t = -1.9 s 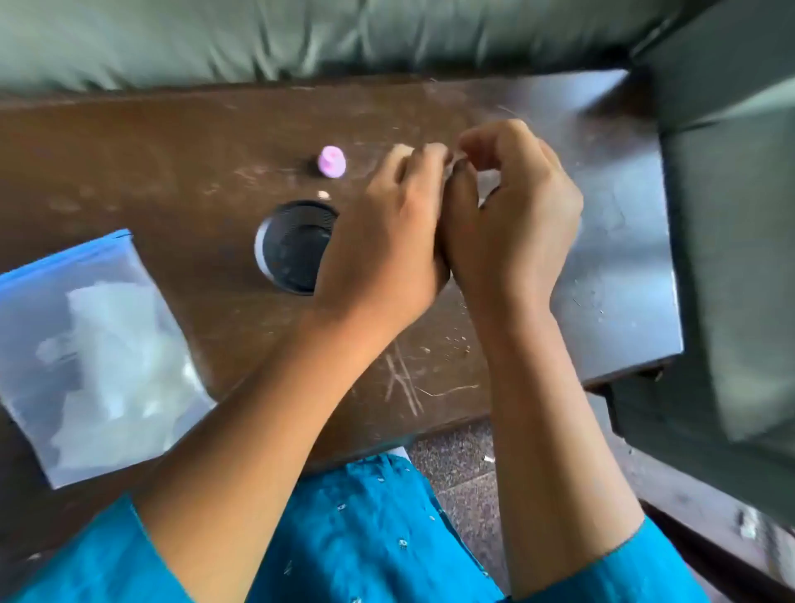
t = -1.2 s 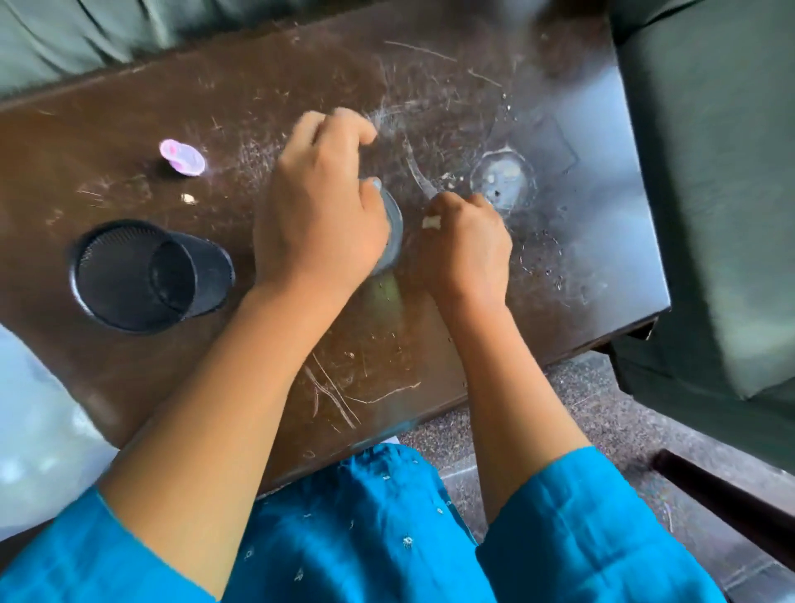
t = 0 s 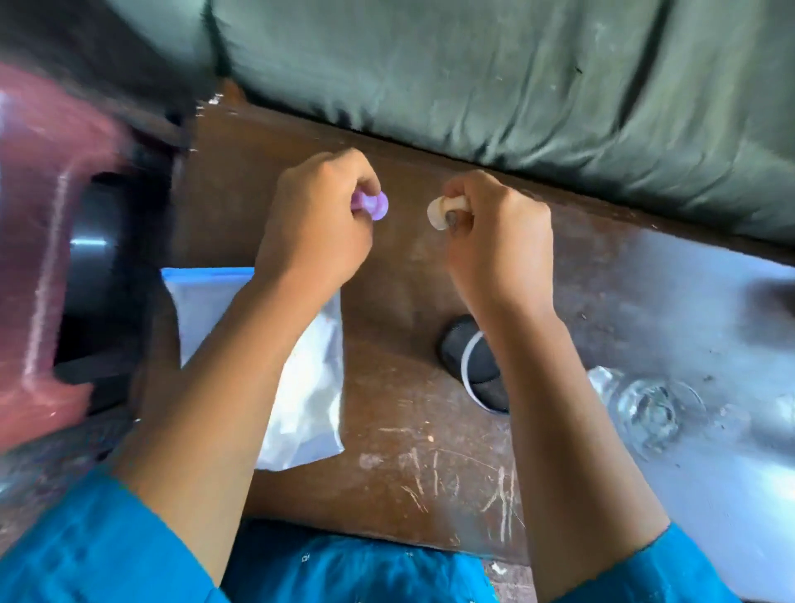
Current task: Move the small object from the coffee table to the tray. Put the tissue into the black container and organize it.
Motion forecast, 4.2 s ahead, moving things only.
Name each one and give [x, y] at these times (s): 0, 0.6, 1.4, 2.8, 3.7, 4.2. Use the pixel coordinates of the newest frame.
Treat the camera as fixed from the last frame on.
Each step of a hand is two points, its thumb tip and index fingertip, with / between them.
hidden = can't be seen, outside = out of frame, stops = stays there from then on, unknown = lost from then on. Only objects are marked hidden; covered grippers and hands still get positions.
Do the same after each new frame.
small purple bottle: [370, 204] outside outside hidden outside outside
small beige bottle: [445, 211] outside outside hidden outside outside
clear zip bag with blue seal: [280, 367] [280, 367] [280, 367] [293, 346] hidden hidden
left hand: [353, 197]/[370, 199] outside outside [306, 286]/[303, 327] unknown
right hand: [469, 222]/[448, 188] outside outside [339, 337]/[347, 339] unknown

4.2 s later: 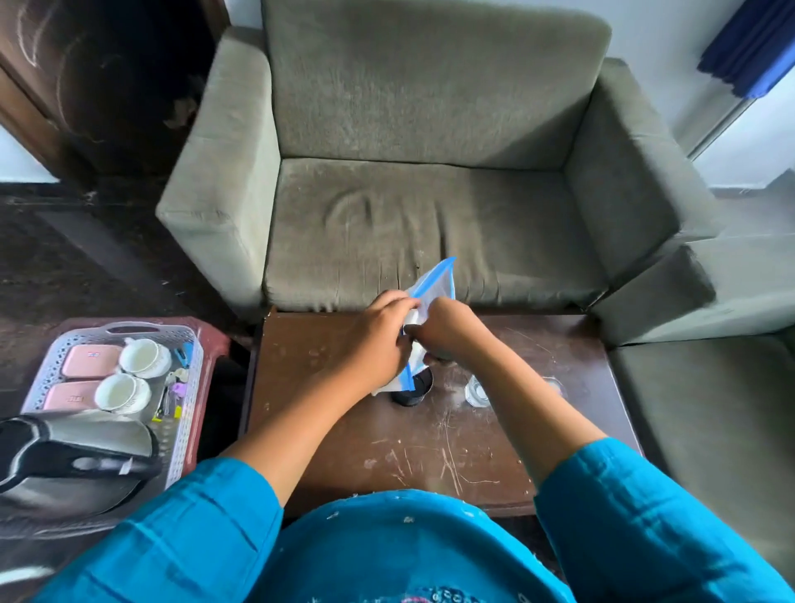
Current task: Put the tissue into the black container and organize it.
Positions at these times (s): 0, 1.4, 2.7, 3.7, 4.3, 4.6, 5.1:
clear zip bag with blue seal: [420, 317] [362, 293] [361, 351] [360, 303] [336, 308] [321, 312] [184, 329]
white tissue: hidden [424, 345] [419, 379] stops
left hand: [401, 333]/[415, 299] [364, 351]/[376, 319] [359, 377]/[356, 352] [325, 305]/[304, 272] [290, 315]/[287, 285] [239, 302]/[248, 299] [135, 345]/[122, 325]
right hand: [416, 329]/[427, 340] [429, 353]/[426, 323] [434, 376]/[428, 358] [400, 241]/[404, 244] [376, 302]/[373, 280] [365, 286]/[349, 280] [219, 322]/[220, 285]

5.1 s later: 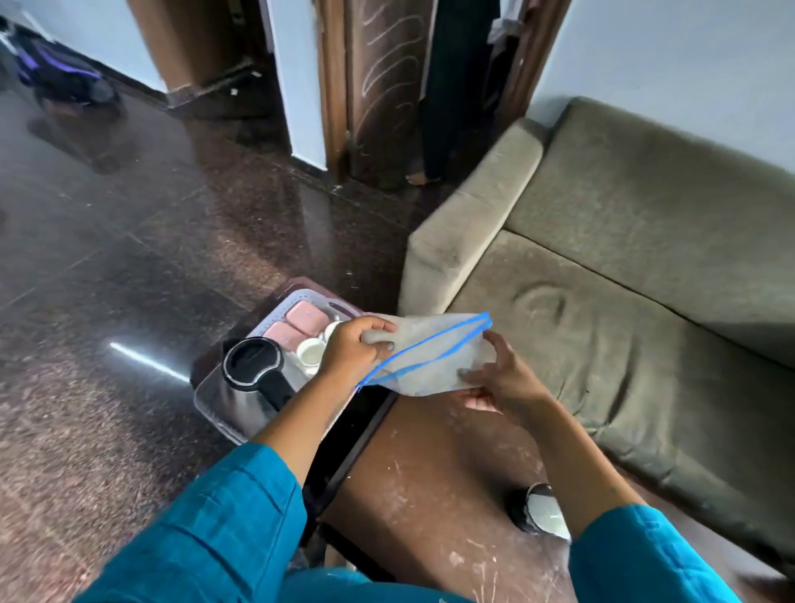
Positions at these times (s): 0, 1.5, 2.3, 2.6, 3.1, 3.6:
clear zip bag with blue seal: [425, 354] [301, 317] [300, 325] [300, 325] hidden hidden
left hand: [390, 348]/[395, 330] [285, 356]/[272, 353] [349, 357]/[352, 330] [452, 442]/[460, 395] [570, 565]/[591, 508] [538, 537]/[560, 488]
right hand: [457, 368]/[467, 335] [322, 325]/[318, 310] [354, 348]/[357, 326] [459, 414]/[470, 396] [623, 585]/[658, 582] [605, 585]/[630, 546]

